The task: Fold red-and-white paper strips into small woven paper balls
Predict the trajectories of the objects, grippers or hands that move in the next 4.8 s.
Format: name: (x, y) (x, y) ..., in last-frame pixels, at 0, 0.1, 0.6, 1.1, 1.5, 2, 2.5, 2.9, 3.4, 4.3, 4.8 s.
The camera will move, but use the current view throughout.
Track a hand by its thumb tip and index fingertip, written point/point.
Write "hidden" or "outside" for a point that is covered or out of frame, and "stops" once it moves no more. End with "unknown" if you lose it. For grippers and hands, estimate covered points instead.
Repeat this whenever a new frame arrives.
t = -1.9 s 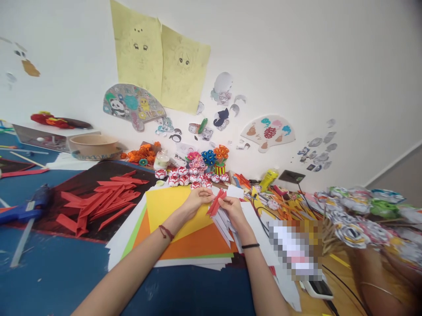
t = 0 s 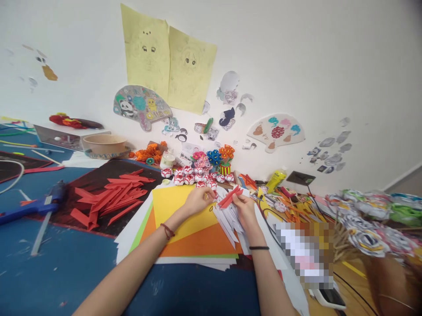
bundle of folded red-and-white paper strips: (230, 197) (231, 197) (229, 199) (229, 199) (228, 200) (228, 200) (229, 200) (228, 200) (223, 202) (224, 202) (233, 202)
small dark elastic band: (211, 209) (211, 209) (212, 203) (214, 197) (213, 196) (213, 196) hidden hidden hidden hidden (218, 191)
left hand: (214, 200)/(214, 199) (210, 203)/(211, 203) (212, 210)/(212, 212) (215, 200)/(212, 202) (215, 195)/(213, 198) (216, 193)/(215, 195) (217, 195)/(216, 188) (219, 196)/(219, 193) (220, 197)/(218, 192) (219, 199)/(220, 192) (216, 188)/(218, 183)
right hand: (231, 195)/(229, 193) (233, 194)/(231, 193) (231, 195)/(229, 195) (231, 195)/(228, 195) (231, 195)/(228, 195) (230, 196)/(228, 195) (231, 195)/(229, 195) (231, 196)/(229, 196) (223, 199)/(220, 197) (226, 199)/(222, 198) (235, 198)/(234, 200)

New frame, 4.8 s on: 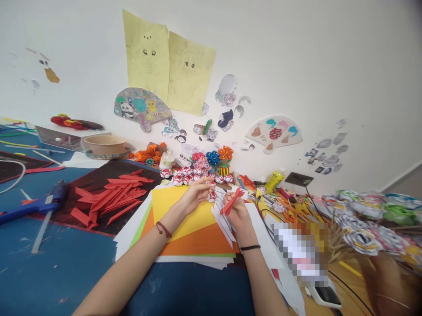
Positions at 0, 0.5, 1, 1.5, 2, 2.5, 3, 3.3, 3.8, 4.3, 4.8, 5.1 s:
bundle of folded red-and-white paper strips: (231, 202) (231, 206) (228, 207) (223, 203) (217, 199) (218, 199) (217, 199) (216, 199) (219, 193) stops
small dark elastic band: (216, 190) (219, 207) (219, 204) (215, 195) (214, 196) (215, 191) (214, 193) (214, 193) (213, 190) (216, 196) stops
left hand: (214, 188)/(216, 183) (219, 206)/(222, 209) (225, 205)/(221, 214) (216, 193)/(216, 196) (216, 202)/(215, 196) (214, 191)/(214, 192) (217, 193)/(212, 193) (218, 194)/(212, 195) (217, 190)/(213, 188) (221, 196)/(217, 190) (224, 198)/(218, 185) (226, 197)/(218, 180)
right hand: (233, 197)/(232, 199) (230, 203)/(230, 204) (228, 202)/(225, 206) (224, 199)/(222, 199) (219, 203)/(215, 206) (214, 199)/(213, 194) (214, 200)/(212, 197) (215, 201)/(213, 198) (218, 199)/(217, 192) (222, 197)/(220, 196) stops

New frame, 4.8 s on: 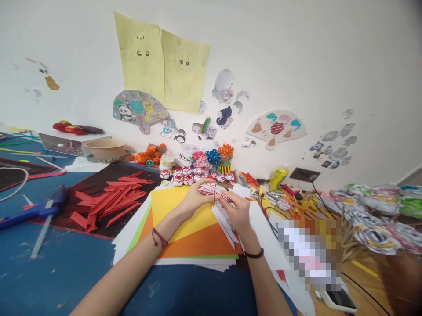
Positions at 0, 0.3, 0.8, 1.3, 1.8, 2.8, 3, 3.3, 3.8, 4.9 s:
bundle of folded red-and-white paper strips: (216, 192) (216, 191) (217, 190) (219, 189) (223, 186) (212, 191) (212, 191) (210, 191) stops
small dark elastic band: (215, 193) (216, 193) (217, 193) (218, 194) (223, 190) hidden hidden hidden hidden hidden
left hand: (221, 197)/(217, 184) (223, 196)/(216, 179) (226, 195)/(213, 177) (224, 195)/(212, 177) (223, 191)/(218, 178) (221, 188)/(215, 194) (220, 187)/(215, 194) (215, 184)/(209, 194) stops
right hand: (220, 196)/(218, 194) (221, 196)/(218, 193) (224, 196)/(219, 192) (223, 194)/(221, 191) (230, 187)/(229, 195) (216, 198)/(214, 195) (215, 198)/(212, 197) (218, 196)/(213, 191) (214, 206)/(214, 191) (211, 208)/(212, 192)

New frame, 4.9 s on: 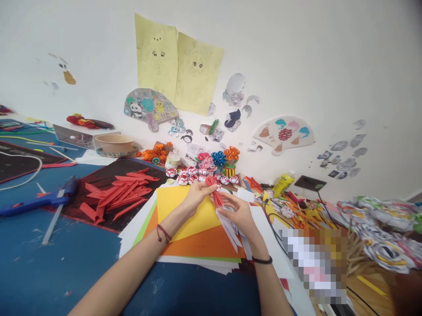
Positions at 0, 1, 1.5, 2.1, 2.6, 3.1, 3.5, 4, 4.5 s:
bundle of folded red-and-white paper strips: (215, 191) (229, 193) (233, 194) (230, 200) (234, 205) (241, 210) (237, 205) (229, 198) (228, 196)
small dark elastic band: hidden (228, 197) (233, 198) (226, 200) (226, 200) (236, 208) (239, 210) (230, 205) (228, 200)
left hand: (222, 187)/(216, 193) (230, 200)/(226, 202) (236, 206)/(230, 209) (205, 198)/(221, 209) (207, 197)/(226, 210) (211, 200)/(234, 220) (220, 212)/(237, 217) (229, 221)/(231, 211) (226, 203)/(225, 201)
right hand: (218, 209)/(219, 193) (233, 197)/(227, 197) (237, 196)/(232, 200) (232, 202)/(232, 212) (240, 211)/(237, 217) (253, 219)/(243, 225) (244, 212)/(240, 221) (233, 204)/(232, 213) (232, 198)/(228, 206)

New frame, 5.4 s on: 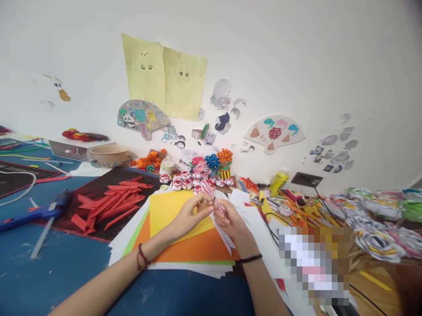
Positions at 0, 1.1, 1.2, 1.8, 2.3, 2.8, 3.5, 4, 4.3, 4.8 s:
bundle of folded red-and-white paper strips: (213, 197) (214, 196) (215, 195) (219, 195) (221, 193) (212, 216) (207, 204) (205, 198) (202, 199) (206, 202)
left hand: (214, 207)/(212, 208) (207, 203)/(210, 204) (209, 206)/(212, 203) (214, 212)/(216, 209) (206, 212)/(217, 201) (204, 204)/(216, 198) (204, 202)/(207, 203) (207, 201)/(203, 202) (204, 198)/(193, 201) (208, 208)/(202, 206)
right hand: (216, 199)/(216, 209) (220, 200)/(216, 198) (221, 198)/(218, 197) (225, 194)/(225, 201) (226, 194)/(230, 203) (220, 209)/(220, 218) (207, 206)/(204, 207) (208, 207)/(202, 205) (200, 208)/(202, 200) (205, 203)/(201, 208)

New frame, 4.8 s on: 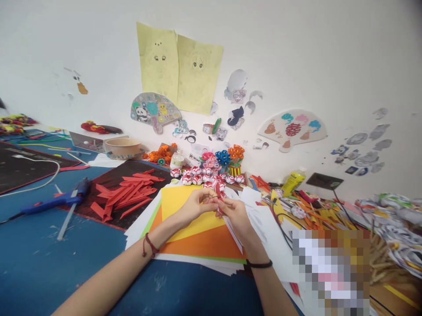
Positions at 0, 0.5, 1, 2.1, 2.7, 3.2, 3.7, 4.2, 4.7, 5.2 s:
bundle of folded red-and-white paper strips: (219, 198) (227, 193) (227, 195) (233, 204) (233, 206) (231, 209) (232, 208) (235, 207) (231, 200) (220, 192)
small dark elastic band: hidden (222, 197) (225, 200) (225, 196) (227, 201) (224, 205) (225, 209) (230, 208) (233, 203) (223, 194)
left hand: (221, 205)/(215, 203) (221, 207)/(220, 203) (210, 214)/(219, 215) (189, 190)/(220, 207) (190, 191)/(219, 212) (194, 198)/(214, 215) (195, 210)/(225, 214) (195, 209)/(225, 215) (213, 218)/(232, 208) (216, 208)/(223, 196)
right hand: (218, 200)/(213, 204) (228, 195)/(224, 198) (230, 197)/(230, 207) (239, 209)/(247, 220) (237, 210)/(241, 220) (237, 214)/(241, 223) (241, 212)/(241, 221) (244, 211)/(243, 222) (232, 198)/(233, 214) (227, 195)/(223, 205)

